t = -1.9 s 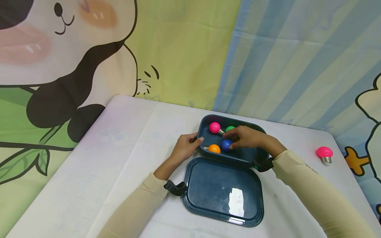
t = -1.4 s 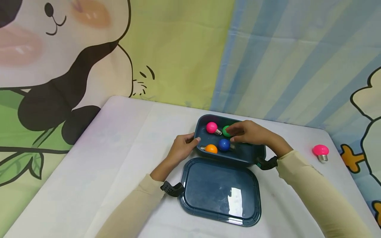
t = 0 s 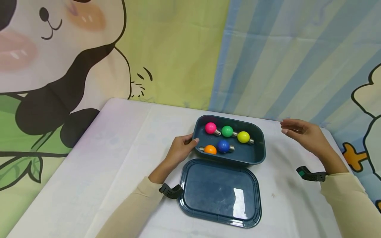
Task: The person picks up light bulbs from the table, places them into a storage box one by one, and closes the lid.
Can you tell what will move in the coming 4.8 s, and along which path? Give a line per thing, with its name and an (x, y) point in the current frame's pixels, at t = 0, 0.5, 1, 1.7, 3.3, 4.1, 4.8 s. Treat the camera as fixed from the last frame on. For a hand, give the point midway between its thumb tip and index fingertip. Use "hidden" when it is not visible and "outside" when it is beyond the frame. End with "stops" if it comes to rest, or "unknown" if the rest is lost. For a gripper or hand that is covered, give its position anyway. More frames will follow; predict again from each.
pink light bulb: (321, 150) (321, 150) (321, 150) (322, 150) hidden (294, 125) (267, 127)
right hand: (282, 127) (304, 132) (333, 135) (329, 144) unknown

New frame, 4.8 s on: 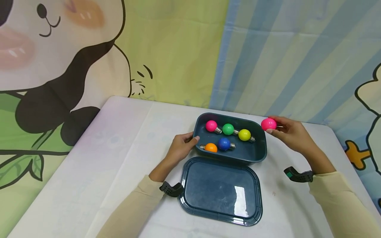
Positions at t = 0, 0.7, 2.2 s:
pink light bulb: (268, 125) (248, 140) (243, 147)
right hand: (268, 125) (246, 140) (241, 146)

